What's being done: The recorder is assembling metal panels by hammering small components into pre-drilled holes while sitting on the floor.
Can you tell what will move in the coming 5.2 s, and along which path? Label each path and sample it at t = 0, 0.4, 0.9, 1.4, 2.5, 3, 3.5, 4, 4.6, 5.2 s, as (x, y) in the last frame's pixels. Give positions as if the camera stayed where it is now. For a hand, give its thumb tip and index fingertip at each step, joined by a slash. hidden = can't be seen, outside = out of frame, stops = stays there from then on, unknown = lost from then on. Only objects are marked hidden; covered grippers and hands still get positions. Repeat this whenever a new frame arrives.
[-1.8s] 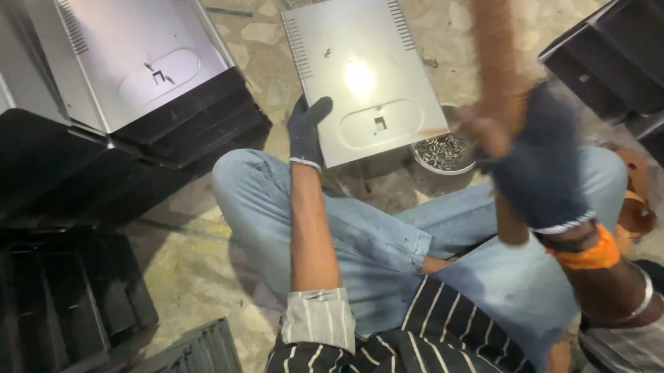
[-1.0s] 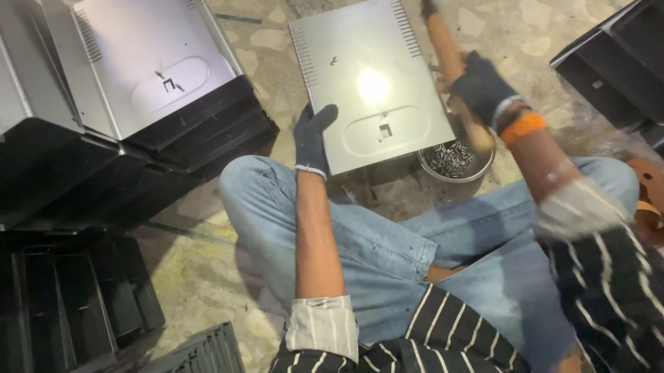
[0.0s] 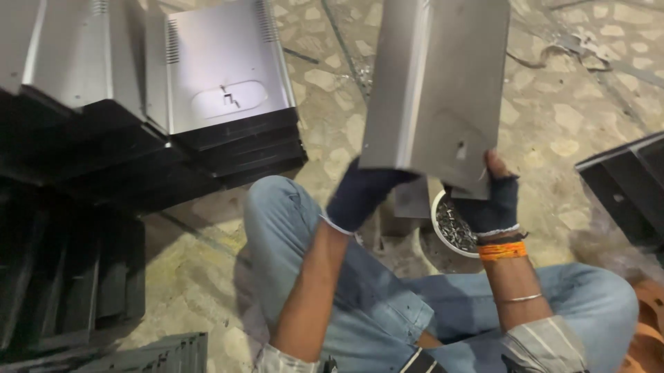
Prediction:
silver vented metal panel: (441, 83) (289, 32) (201, 39) (215, 63) stops
small metal rivet: hidden hidden hidden hidden hidden hidden hidden (405, 212) (411, 228) (411, 228)
small metal rivet: hidden hidden hidden hidden hidden hidden hidden hidden (431, 197) (419, 186)
left hand: (402, 176)/(398, 144) (298, 109)/(292, 92) (219, 89)/(214, 85) (350, 138)/(344, 130) (389, 169)/(393, 166) (389, 169)/(393, 169) (386, 168)/(391, 168) (386, 166)/(389, 166) stops
right hand: (488, 155)/(468, 142) (368, 72)/(359, 62) (266, 73)/(272, 42) (394, 131)/(395, 118) (451, 226)/(460, 218) (462, 226)/(463, 226) (465, 209)/(469, 211) (410, 216)/(414, 214) (438, 202)/(438, 195) (432, 193)/(430, 176)

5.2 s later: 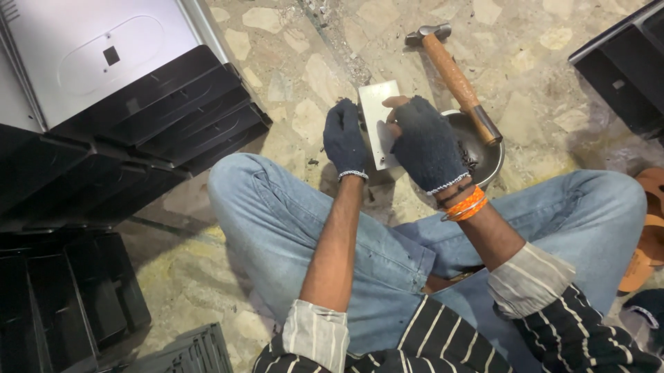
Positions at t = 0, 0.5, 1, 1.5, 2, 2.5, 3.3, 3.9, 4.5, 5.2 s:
stack of dark metal panels: (626, 73) (626, 73) (626, 73) (626, 73) outside outside (601, 98) (637, 89) stops
small metal rivet: (383, 122) (386, 145) (386, 145) (386, 145) (386, 145) (386, 145) (386, 145) (386, 145) (386, 145) hidden
left hand: (350, 106)/(352, 106) (362, 86)/(365, 79) (639, 147)/(638, 132) (608, 111)/(606, 105) (619, 89)/(615, 88) (580, 119)/(580, 108) (560, 135)/(550, 130) outside (629, 109)/(637, 107) (484, 247)/(505, 227)
right hand: (394, 128)/(388, 109) (461, 122)/(464, 117) (646, 157)/outside (643, 141)/outside (647, 136)/(653, 147) (608, 157)/(622, 159) (591, 160)/(605, 156) outside outside (572, 211)/(551, 196)

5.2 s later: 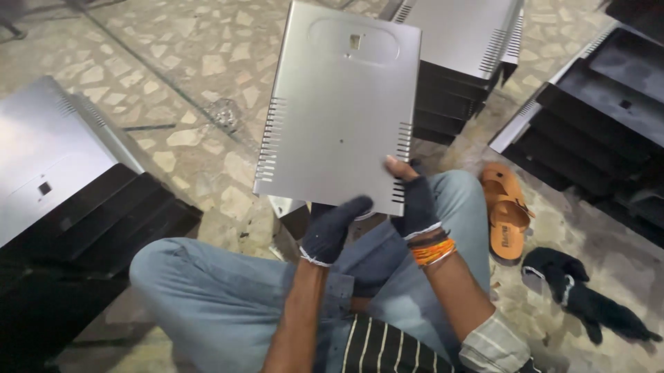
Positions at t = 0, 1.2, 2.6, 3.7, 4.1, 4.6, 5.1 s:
silver vented metal panel: (342, 109) (222, 101) (223, 144) (218, 141) (221, 141) (233, 144) (228, 135)
left hand: (352, 211)/(357, 190) (205, 143)/(194, 126) (221, 169)/(222, 160) (221, 170)/(223, 163) (223, 172)/(224, 165) (223, 170)/(223, 162) (218, 166)/(222, 161)
right hand: (392, 163)/(380, 160) (312, 120)/(314, 92) (303, 180)/(307, 153) (304, 171)/(308, 151) (305, 170)/(308, 152) (329, 145)/(338, 144) (330, 148)/(336, 139)

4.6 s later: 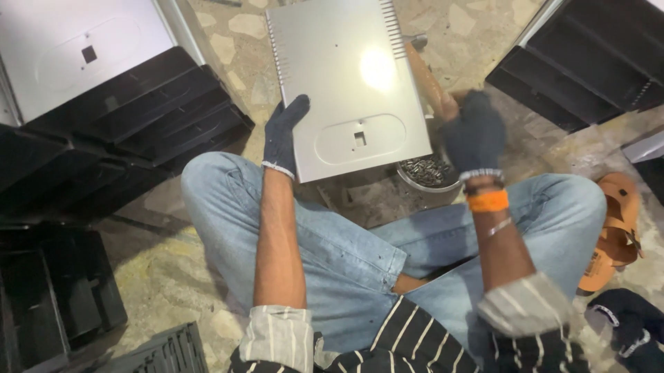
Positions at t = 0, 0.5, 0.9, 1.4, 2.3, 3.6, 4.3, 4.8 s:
wooden-handled hammer: (428, 85) (425, 72) (457, 53) (376, 161) (356, 183) (375, 202) (386, 183) (393, 165)
right hand: (445, 109)/(453, 108) (428, 103)/(439, 93) (447, 121)/(454, 114) (408, 176)/(430, 147) (414, 185)/(446, 148) (386, 197)/(415, 179) (398, 183)/(421, 168) (414, 178)/(440, 158)

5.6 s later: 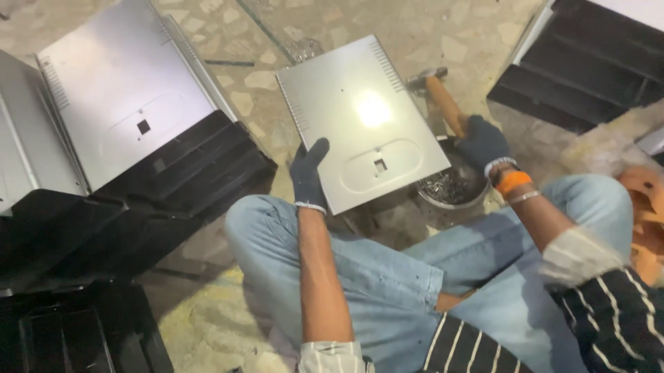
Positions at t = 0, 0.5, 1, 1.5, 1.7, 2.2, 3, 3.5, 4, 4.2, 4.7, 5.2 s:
wooden-handled hammer: (448, 109) (438, 124) (438, 137) stops
silver vented metal panel: (360, 122) (357, 122) (368, 110) (304, 48) (239, 49) (193, 108) (115, 112) (121, 108) (96, 107) stops
left hand: (322, 143)/(320, 131) (321, 142)/(323, 133) (294, 139)/(302, 121) (274, 148)/(271, 125) (263, 139)/(265, 116) (238, 169)/(241, 149) (94, 232)/(107, 197) (125, 192)/(124, 184) (283, 168)/(283, 156) (325, 150)/(321, 141) (348, 155)/(333, 135) (346, 153)/(331, 135)
right hand: (450, 141)/(460, 117) (448, 156)/(452, 134) (425, 164)/(418, 140) (346, 147)/(366, 54) (195, 248)/(187, 132) (149, 210)/(95, 203) (125, 223)/(105, 195) (132, 202)/(122, 186) (334, 204)/(321, 195) (409, 190)/(406, 182) (420, 194)/(421, 178) (409, 188)/(411, 183)

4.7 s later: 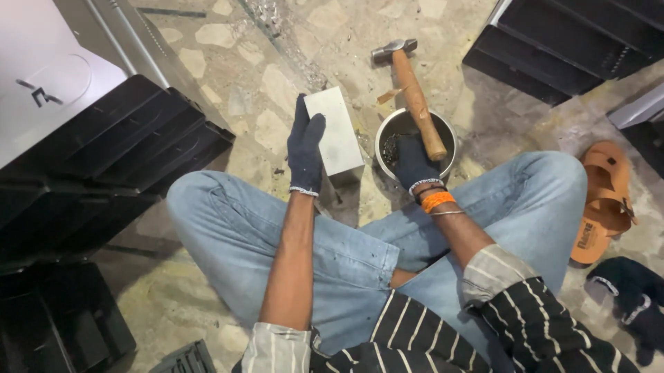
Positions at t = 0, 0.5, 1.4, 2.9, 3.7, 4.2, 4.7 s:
silver vented metal panel: outside outside outside outside outside outside (663, 12)
small metal rivet: hidden hidden (347, 152) (349, 169) stops
small metal rivet: hidden hidden hidden (329, 132) (382, 137) (416, 141) (416, 141)
left hand: (319, 120)/(303, 99) (317, 118)/(302, 99) (309, 122)/(301, 105) (313, 126)/(305, 109) (355, 97)/(359, 85) (595, 111)/(594, 91) (545, 114)/(551, 94)
right hand: (397, 160)/(398, 143) (384, 154)/(386, 148) (337, 159)/(337, 154) (346, 136)/(342, 134) (423, 126)/(433, 127) outside (624, 151)/outside

